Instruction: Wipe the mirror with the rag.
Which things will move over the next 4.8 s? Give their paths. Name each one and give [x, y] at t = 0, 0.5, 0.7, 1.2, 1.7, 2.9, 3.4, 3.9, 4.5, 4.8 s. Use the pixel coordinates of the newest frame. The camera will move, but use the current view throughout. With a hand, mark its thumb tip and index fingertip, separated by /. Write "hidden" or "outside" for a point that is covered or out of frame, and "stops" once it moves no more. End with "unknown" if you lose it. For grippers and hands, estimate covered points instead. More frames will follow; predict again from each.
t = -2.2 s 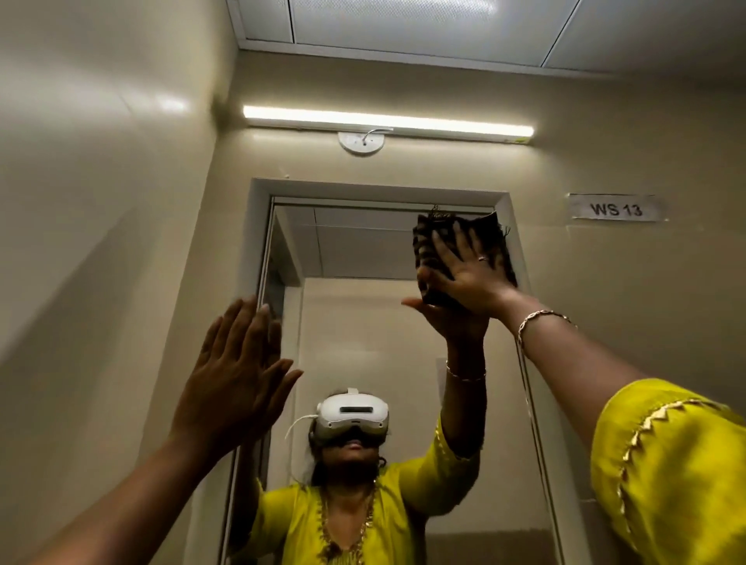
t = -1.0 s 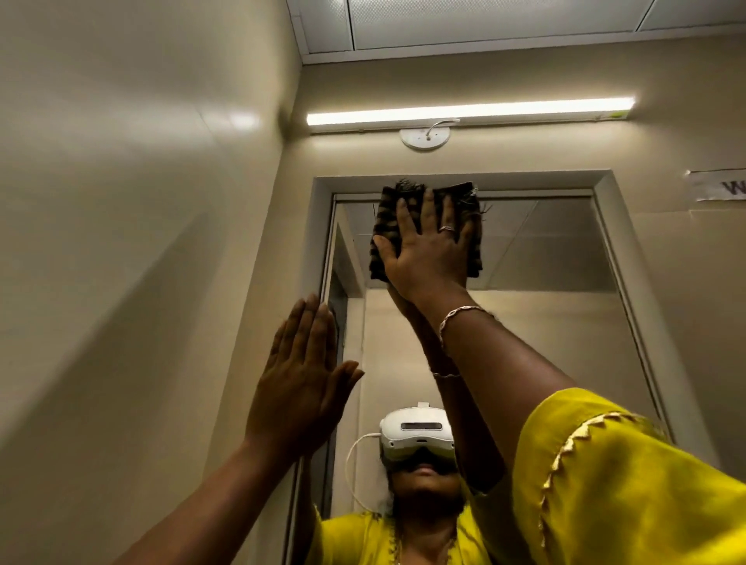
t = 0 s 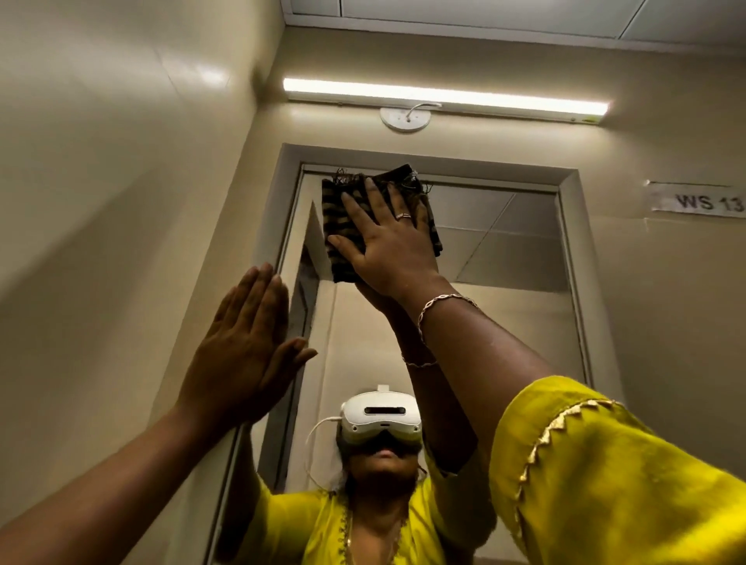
black and tan checked rag: [380, 225] [517, 227] [538, 232] [458, 247] [330, 228] [517, 261] [518, 284] [389, 275] [332, 278] [370, 292]
left hand: [311, 330]/[275, 277] [313, 335]/[274, 282] [306, 338]/[273, 281] [308, 337]/[267, 279] [303, 333]/[272, 278] [305, 339]/[264, 278] [309, 341]/[265, 276] [301, 345]/[263, 275] [294, 340]/[262, 272] [311, 342]/[266, 274]
right hand: [336, 232]/[345, 187] [477, 230]/[487, 187] [499, 233]/[511, 191] [413, 243]/[439, 203] [280, 229]/[303, 187] [475, 270]/[481, 223] [470, 283]/[498, 239] [335, 275]/[365, 228] [275, 288]/[297, 235] [318, 303]/[338, 250]

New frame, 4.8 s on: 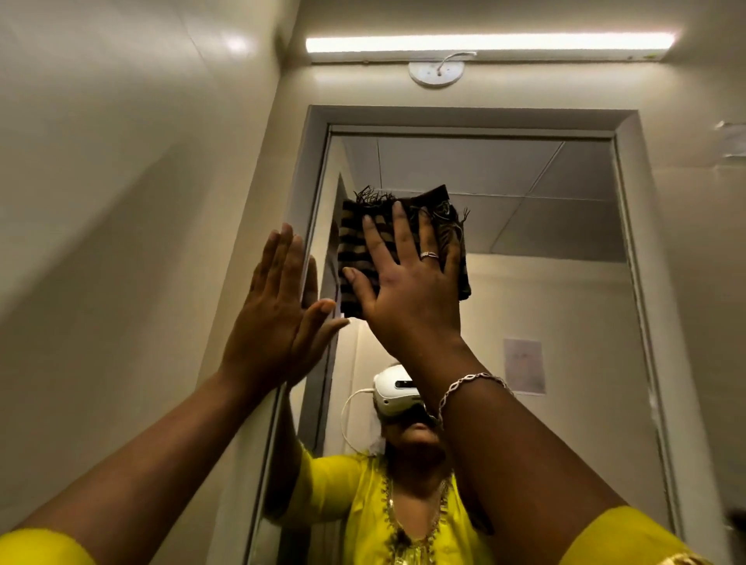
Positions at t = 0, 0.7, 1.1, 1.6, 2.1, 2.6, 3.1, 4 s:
black and tan checked rag: [403, 252] [575, 273] [562, 299] [358, 280] [361, 292] [489, 306] [596, 313] [424, 328]
left hand: [346, 300]/[298, 235] [347, 300]/[296, 236] [346, 308]/[294, 243] [314, 298]/[293, 240] [327, 301]/[299, 243] [347, 317]/[305, 257] [339, 332]/[297, 273] [332, 349]/[293, 280]
right hand: [351, 264]/[369, 209] [523, 286]/[539, 230] [502, 300]/[540, 253] [300, 287]/[332, 232] [310, 312]/[323, 254] [435, 322]/[449, 266] [547, 318]/[558, 270] [370, 335]/[408, 290]

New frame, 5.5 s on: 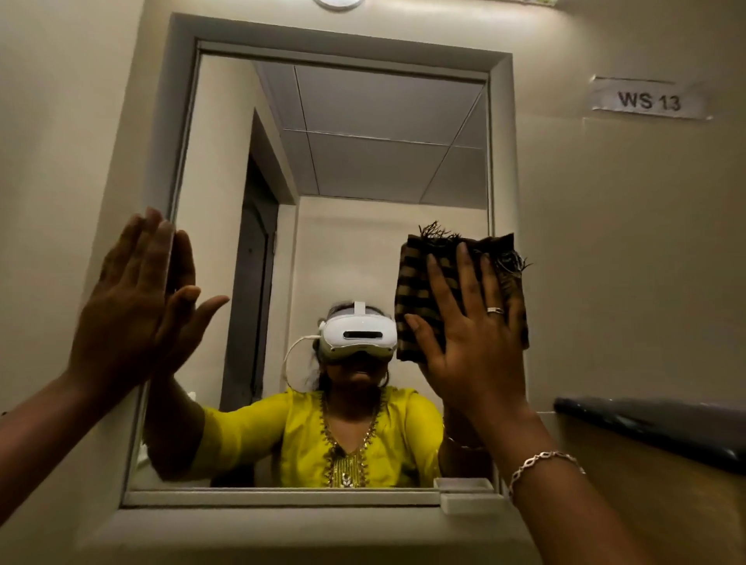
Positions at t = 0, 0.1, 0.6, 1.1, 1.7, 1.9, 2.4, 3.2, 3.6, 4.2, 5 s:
black and tan checked rag: [462, 297] [462, 298] [410, 321] [242, 312] [256, 344] [304, 351] [439, 358] [319, 383] [215, 367] [277, 397] [451, 396]
left hand: [212, 302]/[171, 235] [211, 305]/[172, 237] [210, 301]/[155, 238] [158, 297]/[148, 234] [168, 291]/[152, 234] [208, 304]/[172, 244] [201, 336]/[155, 273] [206, 367]/[151, 293] [141, 353]/[146, 288] [174, 363]/[143, 299] [171, 412]/[134, 345]
right hand: [416, 311]/[436, 256] [414, 310]/[437, 257] [356, 323]/[396, 276] [173, 324]/[215, 274] [200, 367]/[225, 302] [251, 380]/[268, 314] [390, 379]/[406, 318] [257, 398]/[300, 337] [153, 387]/[193, 328] [222, 422]/[244, 352] [404, 410]/[425, 349]

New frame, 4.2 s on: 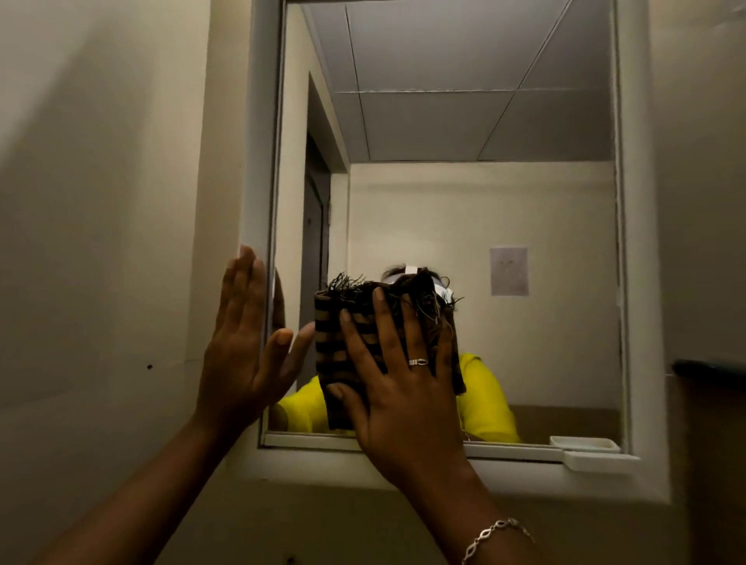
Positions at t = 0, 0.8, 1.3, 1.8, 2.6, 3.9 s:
black and tan checked rag: [387, 353] [574, 353] [528, 369] [372, 370] [365, 381] [540, 368]
left hand: [302, 317]/[258, 260] [283, 367]/[247, 305] [280, 366]/[242, 311] [277, 368]/[249, 304] [294, 384]/[252, 322] [553, 516]/[534, 417]
right hand: [338, 375]/[353, 310] [521, 366]/[538, 305] [466, 379]/[507, 320] [314, 384]/[350, 326] [319, 409]/[336, 343] [536, 418]/[499, 357]

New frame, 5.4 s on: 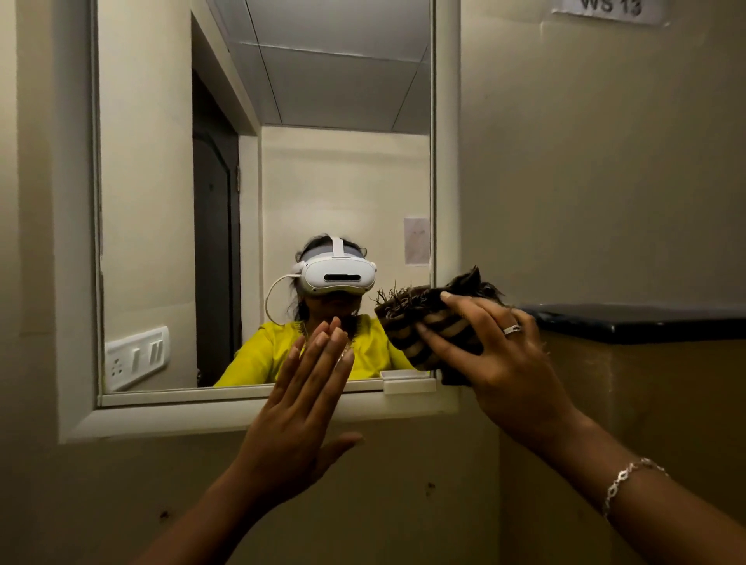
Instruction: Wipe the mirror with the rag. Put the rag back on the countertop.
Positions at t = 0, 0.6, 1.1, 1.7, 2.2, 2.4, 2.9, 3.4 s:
black and tan checked rag: [443, 326] [392, 429] [443, 431] [621, 287] [582, 250] [556, 254] [593, 290] [614, 305]
left hand: [372, 424]/[353, 343] [409, 358]/[397, 346] [444, 376]/[440, 351] [594, 249]/[558, 250] [556, 217]/[543, 217] [536, 241]/[536, 236] [584, 280]/[584, 276] [624, 289]/[582, 308]
right hand: [460, 346]/[429, 314] [435, 373]/[401, 373] [490, 392]/[470, 385] [677, 225]/[628, 224] [618, 206]/[604, 203] [595, 231]/[582, 228] [634, 284]/[621, 280] [626, 296]/[625, 305]

